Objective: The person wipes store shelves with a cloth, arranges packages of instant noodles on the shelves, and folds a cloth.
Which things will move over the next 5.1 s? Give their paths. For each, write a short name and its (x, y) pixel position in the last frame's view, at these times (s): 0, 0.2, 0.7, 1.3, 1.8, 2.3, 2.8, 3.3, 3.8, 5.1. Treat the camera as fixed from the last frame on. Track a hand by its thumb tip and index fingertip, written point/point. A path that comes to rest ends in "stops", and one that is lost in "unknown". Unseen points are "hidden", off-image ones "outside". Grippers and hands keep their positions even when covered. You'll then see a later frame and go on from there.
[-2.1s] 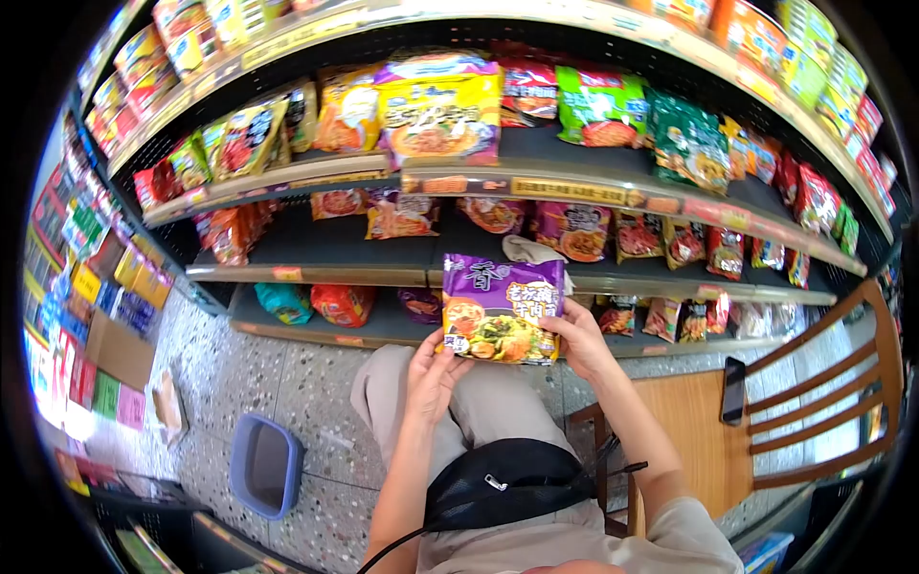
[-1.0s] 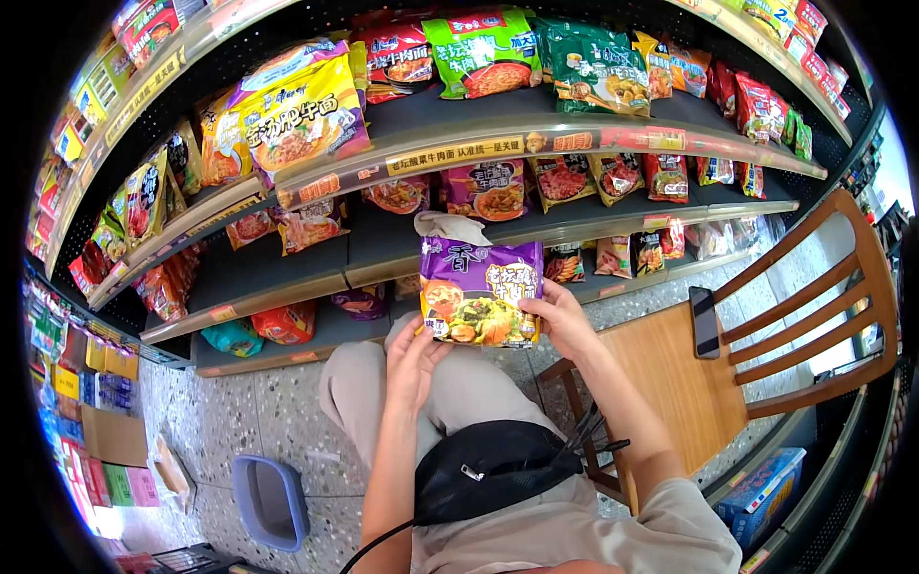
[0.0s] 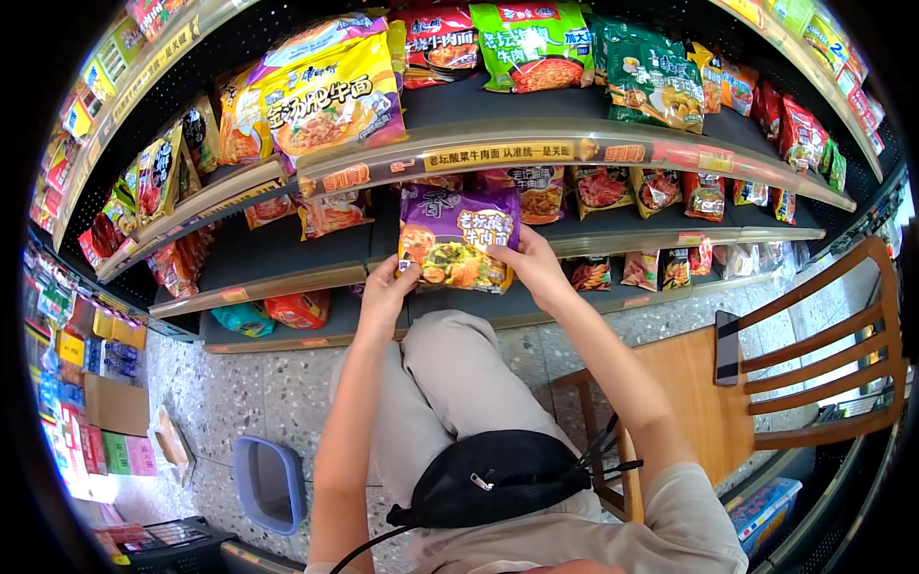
purple instant noodle packet: (458, 238) (436, 225) (412, 212) (417, 210) (414, 212) (423, 210) (422, 206) (415, 195) stops
white wiping cloth: (477, 233) (477, 233) (477, 233) (477, 233) (477, 233) (488, 206) (501, 212) (545, 282) (601, 327) (467, 372)
left hand: (415, 264)/(417, 256) (399, 250)/(400, 242) (381, 222)/(380, 213) (392, 217)/(389, 212) (393, 219)/(384, 211) (399, 215)/(383, 210) (398, 217)/(380, 213) (394, 244)/(378, 225) (390, 298)/(381, 282) (286, 407)/(274, 394)
right hand: (491, 248)/(491, 232) (467, 231)/(466, 216) (441, 201)/(454, 185) (436, 182)/(443, 179) (434, 199)/(443, 188) (471, 243)/(465, 227) (512, 244)/(502, 233) (555, 294)/(546, 275) (607, 324)/(602, 304) (502, 326)/(488, 307)

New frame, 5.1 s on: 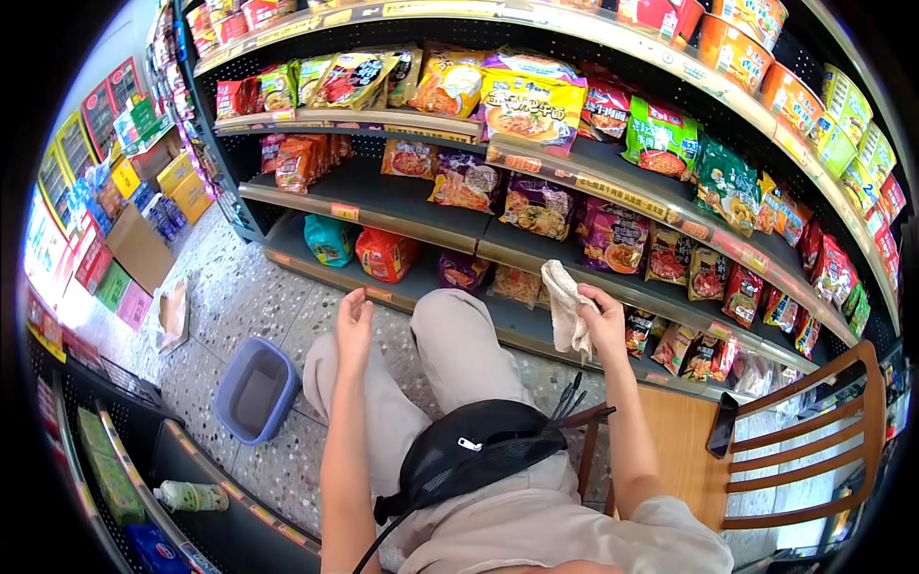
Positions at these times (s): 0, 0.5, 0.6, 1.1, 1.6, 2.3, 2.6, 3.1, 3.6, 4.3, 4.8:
white wiping cloth: (567, 307) (572, 329) (570, 325) (497, 284) (473, 224) (470, 216) (470, 217) (465, 215) (510, 220) (545, 219) (557, 233)
left hand: (369, 303)/(363, 289) (361, 308)/(354, 294) (361, 308)/(355, 294) (333, 311)/(330, 299) (305, 330)/(301, 318) (318, 318)/(316, 309) (325, 309)/(325, 301) (317, 313)/(317, 304) (320, 311)/(320, 302) (342, 298)/(342, 293) (435, 229)/(436, 222)
right hand: (581, 309)/(576, 292) (591, 327)/(585, 310) (589, 323)/(583, 306) (515, 284)/(506, 272) (495, 236)/(488, 226) (489, 235)/(485, 229) (486, 232)/(487, 231) (486, 232)/(486, 231) (536, 237)/(535, 233) (559, 235)/(562, 230) (563, 225)/(570, 215)

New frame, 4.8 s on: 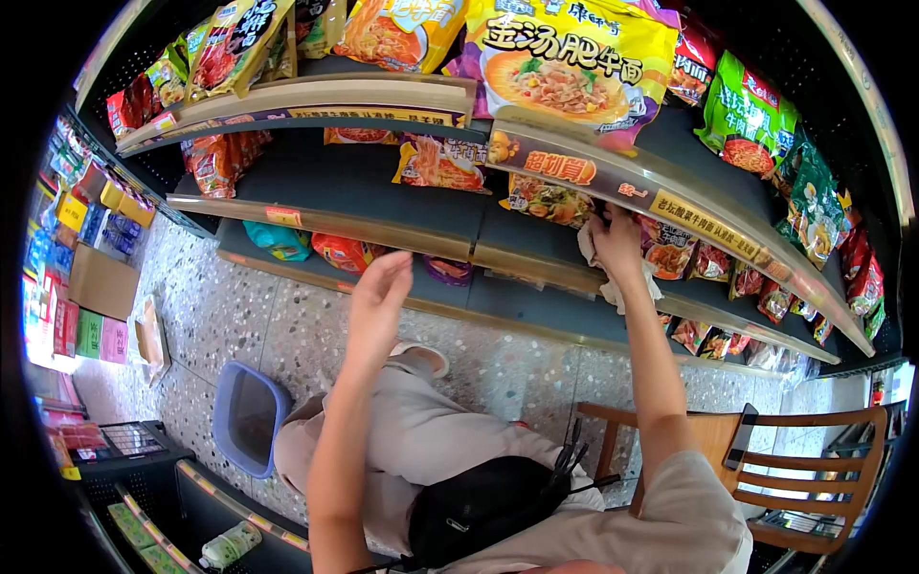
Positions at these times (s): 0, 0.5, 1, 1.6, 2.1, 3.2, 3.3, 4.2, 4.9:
purple instant noodle packet: (549, 199) (547, 205) (537, 195) (496, 177) (441, 166) (445, 162) (445, 162) (446, 161) (485, 171)
left hand: (407, 272)/(407, 253) (510, 201)/(498, 179) (513, 205)/(501, 185) (459, 185)/(441, 174) (409, 180)/(394, 173) (411, 187)/(395, 172) (411, 187)/(395, 171) (407, 189)/(393, 172) (434, 194)/(429, 174)
right hand: (595, 216)/(603, 199) (584, 208)/(593, 191) (578, 200)/(586, 187) (526, 190)/(534, 173) (470, 183)/(479, 162) (473, 192)/(490, 170) (473, 192)/(489, 170) (475, 196)/(486, 175) (515, 201)/(522, 182)

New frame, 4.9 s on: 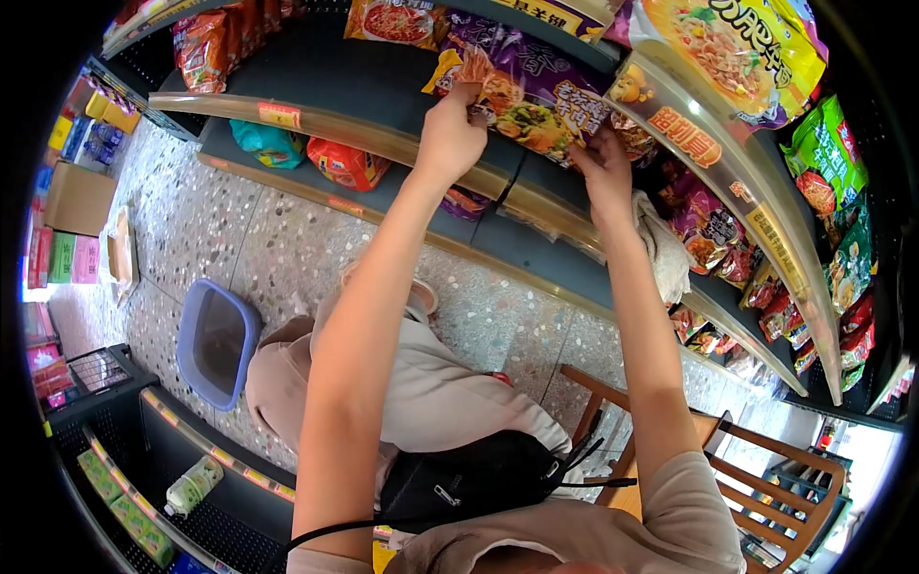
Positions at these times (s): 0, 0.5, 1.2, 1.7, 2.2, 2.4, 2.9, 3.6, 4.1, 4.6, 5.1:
purple instant noodle packet: (549, 103) (603, 131) stops
left hand: (480, 114)/(477, 89) (555, 139)/(558, 109) (566, 140)/(561, 106) (537, 147)/(537, 111) (405, 194)/(399, 161) (342, 228)/(332, 196) (295, 290)/(283, 262) (288, 350)/(273, 327) (265, 377)/(247, 360) (240, 454)/(224, 437) outside
right hand: (572, 146)/(582, 127) (634, 174)/(646, 155) (633, 172)/(655, 159) (603, 202)/(622, 176) (492, 219)/(492, 186) (443, 230)/(438, 196) (383, 266)/(368, 235) (338, 299)/(315, 272) (290, 330)/(260, 313) (230, 409)/(203, 412) (219, 553)/(208, 565)

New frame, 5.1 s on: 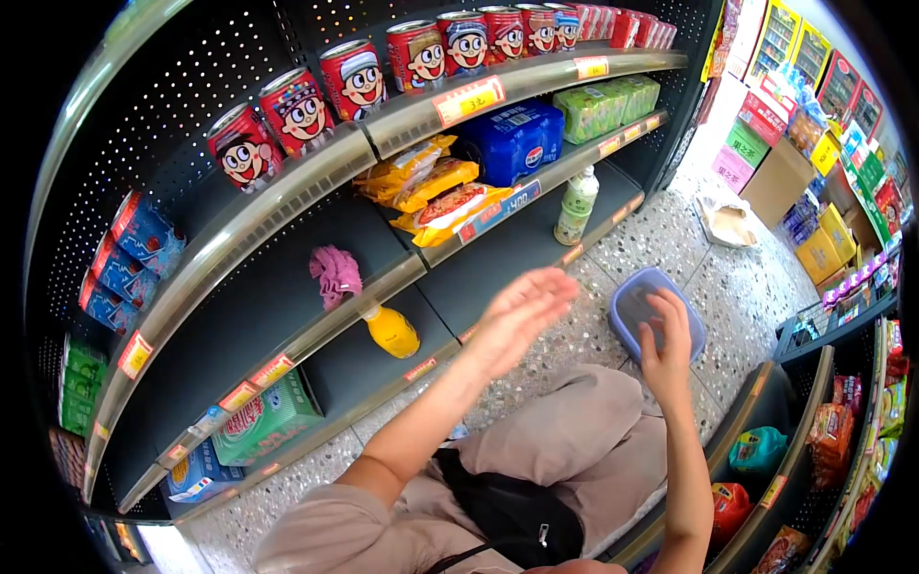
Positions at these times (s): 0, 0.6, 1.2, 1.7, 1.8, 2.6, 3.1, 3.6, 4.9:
yellow-orange instant noodle packet: (402, 166) (402, 166) (412, 170) (428, 159) (438, 160) (535, 207) (627, 241) (693, 246) (732, 333)
left hand: (549, 296)/(562, 274) (405, 194)/(380, 157) (395, 181)/(384, 160) (395, 183)/(393, 155) (400, 188)/(402, 155) (494, 192)/(492, 170) (581, 211)/(589, 201) (648, 244)/(656, 234) (696, 267)/(694, 258)
right hand: (649, 328)/(652, 299) (515, 219)/(509, 187) (488, 209)/(476, 183) (499, 212)/(493, 186) (498, 210)/(496, 181) (575, 237)/(577, 202) (680, 273)/(670, 250) (702, 325)/(688, 298) (753, 368)/(753, 346)

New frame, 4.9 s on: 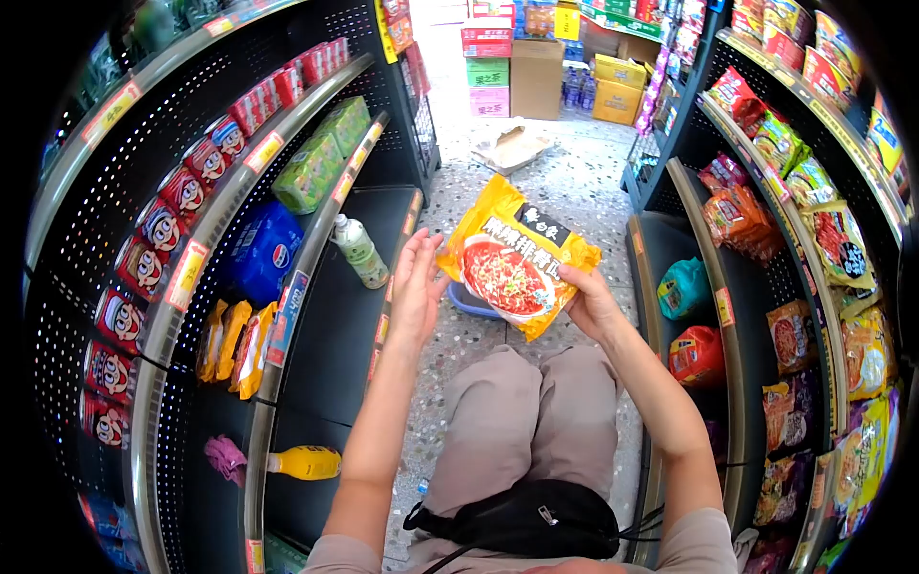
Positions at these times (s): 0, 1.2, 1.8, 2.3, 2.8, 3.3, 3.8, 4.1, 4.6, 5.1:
yellow-orange instant noodle packet: (517, 258) (707, 322) (764, 336) (783, 339) (786, 331) stops
left hand: (425, 244)/(430, 233) (667, 310)/(669, 300) (738, 319)/(739, 312) (754, 328)/(749, 311) (774, 341)/(769, 333) (778, 339)/(779, 337) (776, 341)/(779, 339) (776, 340)/(778, 337) (724, 299)/(728, 297) (612, 264)/(617, 254)
right hand: (561, 268)/(552, 247) (722, 338)/(718, 327) (774, 357)/(772, 352) (792, 357)/(794, 355) (790, 348)/(794, 350) (790, 345)/(795, 350) (773, 354)/(783, 361) (769, 352)/(782, 352) (727, 306)/(744, 303) (619, 262)/(634, 239)

